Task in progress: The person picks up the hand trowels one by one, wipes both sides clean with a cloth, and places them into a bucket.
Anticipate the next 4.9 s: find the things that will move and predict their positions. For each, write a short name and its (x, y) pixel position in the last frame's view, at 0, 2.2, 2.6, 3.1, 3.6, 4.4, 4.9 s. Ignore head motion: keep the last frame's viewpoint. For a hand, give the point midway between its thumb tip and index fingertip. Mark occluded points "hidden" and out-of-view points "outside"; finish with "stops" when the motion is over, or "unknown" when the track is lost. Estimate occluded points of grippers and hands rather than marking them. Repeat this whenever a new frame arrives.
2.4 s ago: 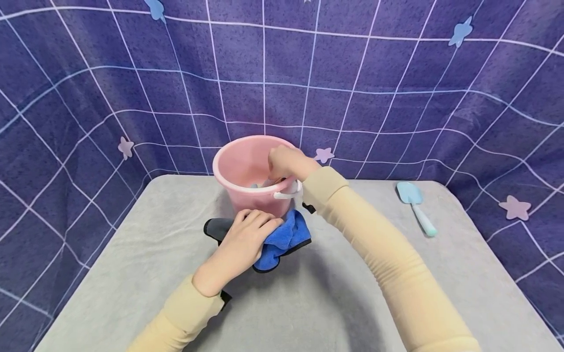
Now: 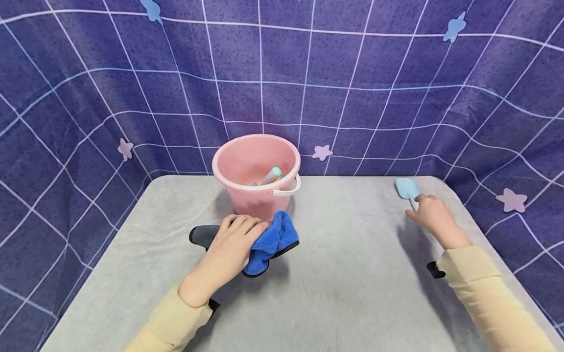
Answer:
blue and gray cloth: (257, 242) (252, 240) (248, 237) (248, 234) (251, 221) (259, 200) (275, 202)
light blue trowel with broad blade: (413, 201) hidden (421, 209) (415, 202) (399, 200) (368, 204) (346, 215)
left hand: (253, 229) (248, 228) (244, 225) (241, 222) (246, 210) (257, 188) (281, 189)

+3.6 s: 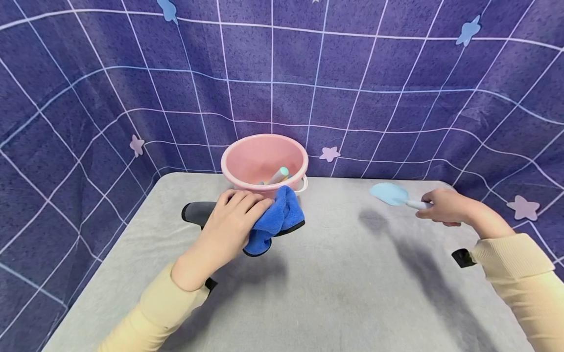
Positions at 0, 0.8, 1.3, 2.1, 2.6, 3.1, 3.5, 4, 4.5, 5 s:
blue and gray cloth: (259, 219) (269, 198) (284, 200) (294, 217) (292, 226) (285, 228) (277, 229) (264, 229) (252, 233) (249, 222)
light blue trowel with broad blade: (407, 202) (377, 205) (354, 215) (340, 234) (335, 239) (337, 241) (340, 242) (346, 243) stops
left hand: (255, 207) (267, 185) (291, 187) (304, 220) (304, 232) (296, 235) (287, 234) (276, 234) (265, 236) (261, 224)
right hand: (416, 217) (388, 219) (367, 227) (352, 243) (347, 247) (350, 249) (355, 249) (362, 252) stops

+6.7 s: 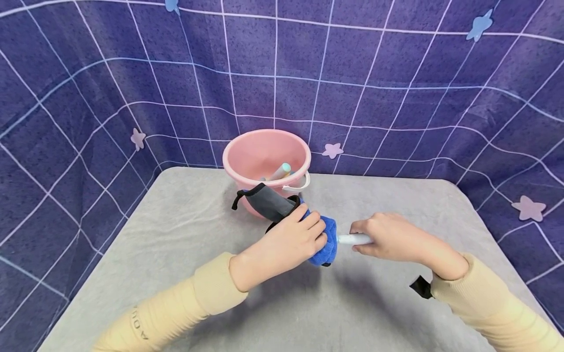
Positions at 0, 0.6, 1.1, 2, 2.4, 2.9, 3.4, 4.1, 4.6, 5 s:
blue and gray cloth: (295, 225) (290, 224) (284, 227) (255, 225) (244, 228) (246, 220) (271, 211) (288, 219) stops
left hand: (311, 231) (305, 232) (297, 232) (268, 228) (255, 228) (256, 220) (282, 211) (305, 223) (305, 226) (300, 225)
right hand: (350, 247) (355, 246) (360, 247) (365, 245) (363, 245) (362, 245) (354, 243) stops

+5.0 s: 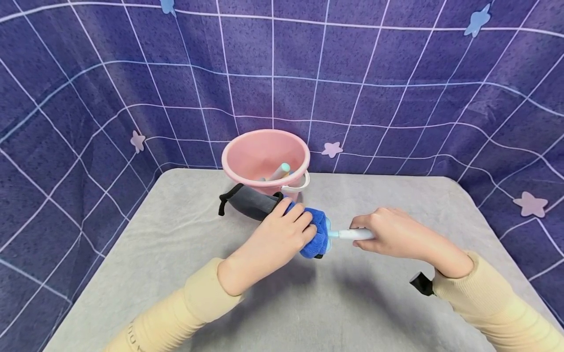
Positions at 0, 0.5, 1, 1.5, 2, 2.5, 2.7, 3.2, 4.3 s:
blue and gray cloth: (284, 220) (276, 218) (262, 215) (250, 218) (250, 227) (253, 229) (257, 233) (272, 238) (298, 248)
light blue trowel with broad blade: (336, 234) (340, 233) (342, 231) (343, 231) (343, 231) (345, 227) (345, 223) (339, 214) (324, 224)
left hand: (299, 225) (290, 224) (276, 218) (264, 220) (262, 226) (264, 224) (260, 220) (266, 216) (306, 218)
right hand: (349, 241) (354, 241) (359, 240) (359, 241) (359, 242) (359, 238) (359, 235) (353, 228) (339, 237)

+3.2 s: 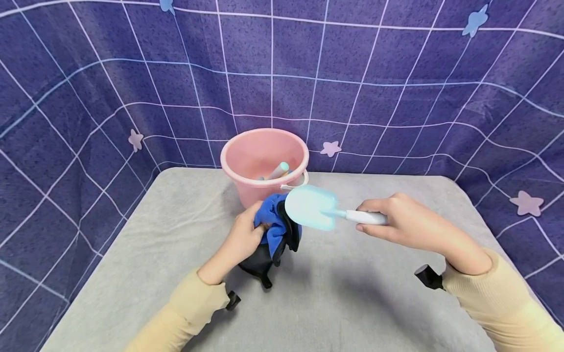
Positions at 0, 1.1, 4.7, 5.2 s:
blue and gray cloth: (271, 237) (297, 247) hidden hidden
light blue trowel with broad blade: (338, 213) (323, 223) (342, 226) (337, 226)
left hand: (265, 215) (305, 216) unknown
right hand: (352, 226) (338, 236) (361, 239) (356, 239)

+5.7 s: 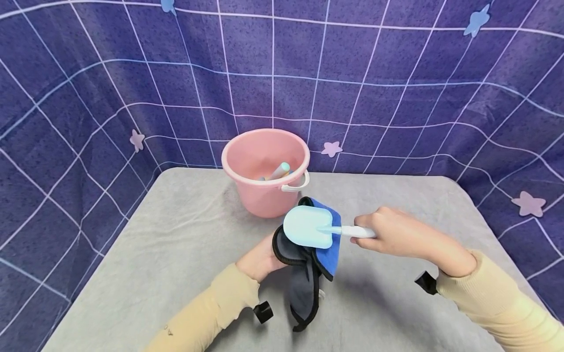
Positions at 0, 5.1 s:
left hand: (324, 236) (300, 222)

